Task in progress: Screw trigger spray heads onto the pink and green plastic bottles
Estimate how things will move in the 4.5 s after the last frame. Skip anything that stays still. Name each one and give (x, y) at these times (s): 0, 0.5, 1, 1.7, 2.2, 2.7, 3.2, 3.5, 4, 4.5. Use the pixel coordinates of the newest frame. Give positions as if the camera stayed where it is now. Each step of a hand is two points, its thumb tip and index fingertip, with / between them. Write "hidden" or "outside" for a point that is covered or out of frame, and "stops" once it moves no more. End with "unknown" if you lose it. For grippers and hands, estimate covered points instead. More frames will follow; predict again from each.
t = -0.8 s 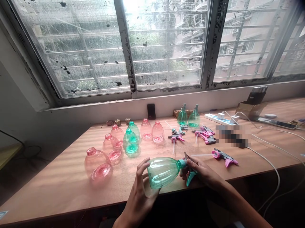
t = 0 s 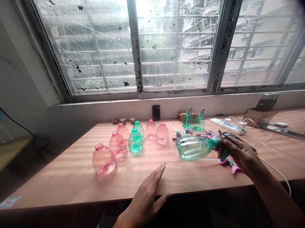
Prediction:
green spray bottle with trigger head: (196, 148) (179, 117) (178, 121) stops
pink plastic bottle: (104, 161) (104, 161) (104, 161) (109, 159) (150, 160) (157, 159) (158, 160) (159, 161) (163, 164) (166, 166)
pink and grey trigger spray head: (230, 163) (230, 163) (230, 163) (230, 163) (220, 163) (206, 156) (205, 156) (203, 157) (193, 162) (192, 164)
left hand: (166, 194)/(165, 165) (166, 196)/(168, 170) (166, 196)/(170, 171) (116, 151)/(104, 146) (157, 168)/(145, 151) (156, 167)/(157, 150) (160, 170)/(153, 148) (161, 170)/(154, 148) (155, 166)/(157, 153) (163, 182)/(155, 152)
right hand: (222, 142)/(216, 144) (184, 111)/(186, 112) (180, 113)/(180, 109) (203, 134)/(200, 125) (213, 164)/(215, 156) (199, 155)/(199, 150) (198, 156)/(200, 150) (198, 157)/(200, 150) (184, 160)/(186, 159) (185, 167)/(183, 159)

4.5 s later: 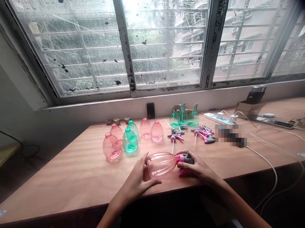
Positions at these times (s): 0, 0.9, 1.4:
left hand: (159, 180)/(149, 151) (155, 174)/(150, 152) (157, 175)/(151, 151)
right hand: (179, 164)/(178, 156) (180, 162)/(180, 158) (181, 157)/(181, 154)

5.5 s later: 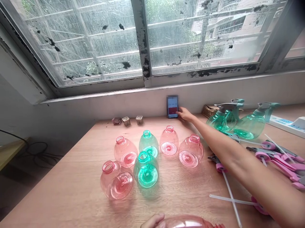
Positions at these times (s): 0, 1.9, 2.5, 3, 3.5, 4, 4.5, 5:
pink and grey trigger spray head: (259, 205) (253, 182) (264, 186) (237, 205) (245, 217) stops

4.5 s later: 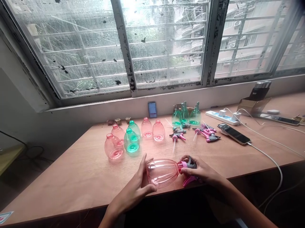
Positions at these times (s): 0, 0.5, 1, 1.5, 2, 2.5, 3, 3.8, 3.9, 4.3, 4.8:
left hand: (156, 185)/(146, 154) (158, 190)/(147, 154) (158, 198)/(148, 155) (158, 192)/(150, 157) (157, 192)/(150, 158) (155, 186)/(148, 155) (156, 186)/(148, 156) (154, 182)/(148, 155) (155, 183)/(147, 154) (155, 185)/(148, 155) (156, 186)/(148, 156)

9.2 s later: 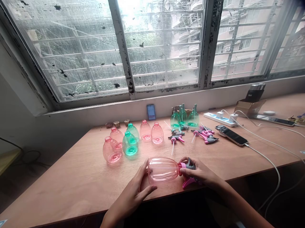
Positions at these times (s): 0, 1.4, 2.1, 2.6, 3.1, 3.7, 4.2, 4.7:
pink plastic bottle: (163, 170) (162, 172) (163, 173) (163, 172) (163, 174) stops
left hand: (154, 184)/(148, 159) (155, 190)/(146, 158) (155, 191)/(147, 159) (155, 191)/(148, 159) (155, 192)/(147, 158) stops

